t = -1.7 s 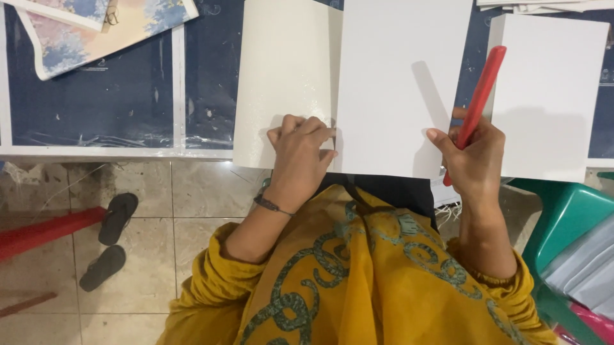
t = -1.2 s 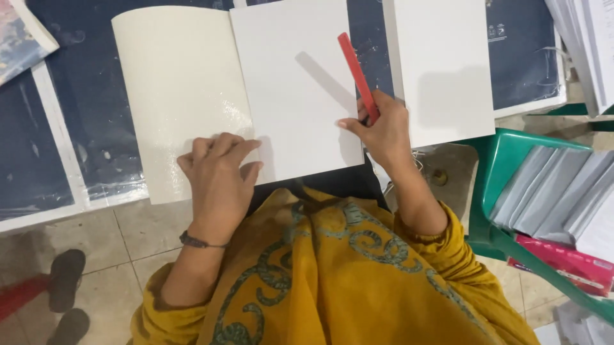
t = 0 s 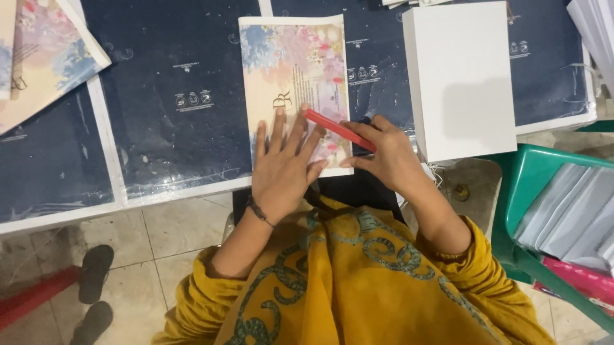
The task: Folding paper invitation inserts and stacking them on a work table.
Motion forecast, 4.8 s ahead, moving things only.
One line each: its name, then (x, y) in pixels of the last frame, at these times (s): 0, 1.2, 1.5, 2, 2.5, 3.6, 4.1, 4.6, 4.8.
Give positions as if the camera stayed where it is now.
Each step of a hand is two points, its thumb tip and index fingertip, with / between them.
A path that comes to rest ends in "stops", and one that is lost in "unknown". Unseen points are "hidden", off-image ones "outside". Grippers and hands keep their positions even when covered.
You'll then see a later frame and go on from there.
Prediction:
red folding stick: (343, 131) (323, 66) (379, 78) outside (352, 80) (363, 117) (367, 88) (443, 69) (523, 67)
floral invitation card: (295, 94) (287, 102) (300, 93) outside outside stops
floral invitation card: (50, 58) (50, 58) (50, 58) (35, 64) (212, 47) (295, 103) (291, 98) (257, 121) (257, 121)
left hand: (327, 161)/(321, 126) (293, 176)/(295, 158) (303, 173)/(296, 148) (67, 92)/(54, 55) (114, 61)/(118, 37) (347, 153)/(329, 152) (228, 138)/(222, 133) (163, 179)/(154, 172) (148, 173)/(145, 173)
right hand: (345, 165)/(346, 126) (343, 72)/(311, 60) (350, 98)/(351, 99) outside (336, 121)/(340, 82) (341, 142)/(341, 128) (366, 125)/(369, 103) (421, 100)/(445, 102) (474, 96)/(513, 101)

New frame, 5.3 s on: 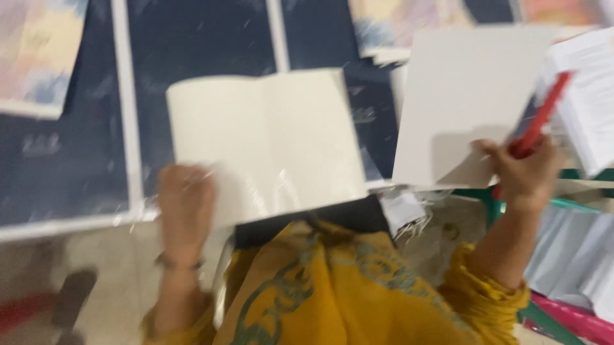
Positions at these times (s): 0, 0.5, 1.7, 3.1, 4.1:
red folding stick: (537, 125) (399, 128) (359, 125) (342, 139) (346, 148)
floral invitation card: (269, 146) (232, 143) (221, 146) stops
white insert sheet: (468, 107) (322, 126) (313, 135) stops
left hand: (210, 179)/(208, 176) (282, 192)/(279, 173) (275, 193)/(276, 177) (284, 196)/(278, 145) (283, 196)/(276, 147)
right hand: (475, 138)/(512, 152) (363, 148)/(374, 142) (350, 156)/(364, 147) (347, 160)/(351, 145) (351, 173)/(351, 148)

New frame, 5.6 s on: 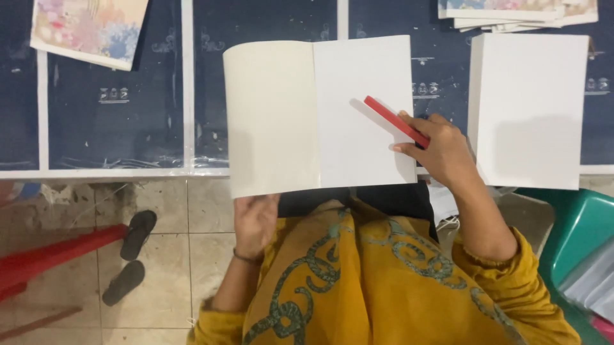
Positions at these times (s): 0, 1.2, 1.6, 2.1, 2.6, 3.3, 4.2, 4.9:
red folding stick: (399, 124) (400, 143) (451, 91) (330, 36) (392, 56) outside outside outside
floral invitation card: (276, 117) (375, 104) (372, 106) (359, 110) (360, 112) outside outside outside
left hand: (273, 195)/(265, 175) (394, 152)/(387, 110) (407, 211)/(413, 170) (394, 198)/(411, 182) (357, 181)/(367, 157) (291, 129)/(291, 107) (319, 134)/(300, 96) (376, 44)/(367, 18)
right hand: (397, 150)/(404, 123) (402, 170)/(403, 131) (444, 122)/(442, 100) (340, 58)/(336, 50) (409, 81)/(409, 63) outside (549, 8)/(554, 18) (596, 38)/outside

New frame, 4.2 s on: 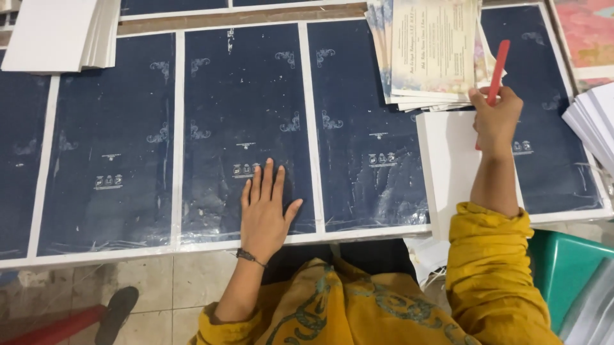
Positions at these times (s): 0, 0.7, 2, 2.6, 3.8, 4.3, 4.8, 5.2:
red folding stick: (495, 81) (540, 87) (534, 95) stops
stack of floral invitations: (435, 56) (435, 56) (426, 38) (427, 32) (409, 22) (357, 43) (359, 46) (337, 48)
left hand: (301, 199)/(281, 167) (341, 123)/(332, 101) (399, 79)/(374, 49) (384, 59)/(371, 38) (364, 81)/(320, 16) (352, 70)/outside (337, 88)/(297, 40) (335, 98)/(290, 39)
right hand: (474, 87)/(480, 94) (519, 104)/(541, 88) (473, 61)/(481, 69) (462, 56)/(463, 67) (400, 81)/(414, 56) (384, 95)/(398, 65) (378, 58)/outside (300, 94)/outside

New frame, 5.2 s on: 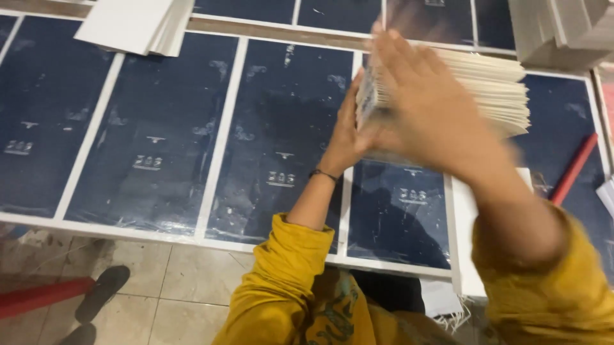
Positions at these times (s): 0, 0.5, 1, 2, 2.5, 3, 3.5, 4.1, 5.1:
stack of floral invitations: (441, 101) (430, 111) (362, 163) (370, 162) (370, 170) (353, 161) stops
left hand: (392, 133)/(361, 71) (395, 150)/(376, 112) (371, 196)/(389, 133) (341, 179)/(331, 138) (336, 188)/(331, 156) (336, 168)/(320, 164) (322, 166)/(326, 166) (320, 167)/(335, 161) (316, 162)/(335, 164)
right hand: (372, 125)/(388, 23) (436, 136)/(488, 114) (472, 174)/(554, 56) (508, 157)/(470, 119) (487, 163)/(441, 140) (499, 17)/(459, 28) (461, 86)/(432, 98) (447, 71)/(427, 84) (445, 59)/(429, 76)

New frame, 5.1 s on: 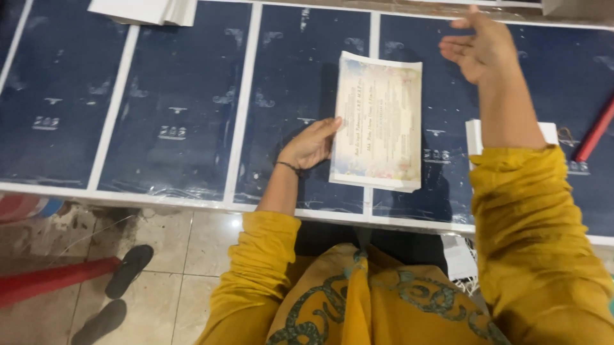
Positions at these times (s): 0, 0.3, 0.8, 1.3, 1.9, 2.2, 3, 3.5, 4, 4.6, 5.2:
left hand: (341, 119)/(358, 122) (342, 120)/(358, 123) (343, 119)/(359, 123) (343, 120)/(359, 126) (343, 120)/(357, 123) (344, 120)/(357, 122) (346, 114)/(353, 121) (347, 113)/(353, 121) (353, 122)/(352, 122) (353, 130)/(345, 115) (349, 120)/(347, 116)
right hand: (472, 3)/(454, 25) (465, 12)/(455, 26) (449, 25)/(437, 38) (459, 35)/(448, 47) (439, 79)/(434, 80) (439, 80)/(433, 81) (434, 85)/(432, 82) (434, 85)/(431, 82) (433, 81)/(431, 81) (432, 78)/(430, 76) (435, 67)/(431, 67)

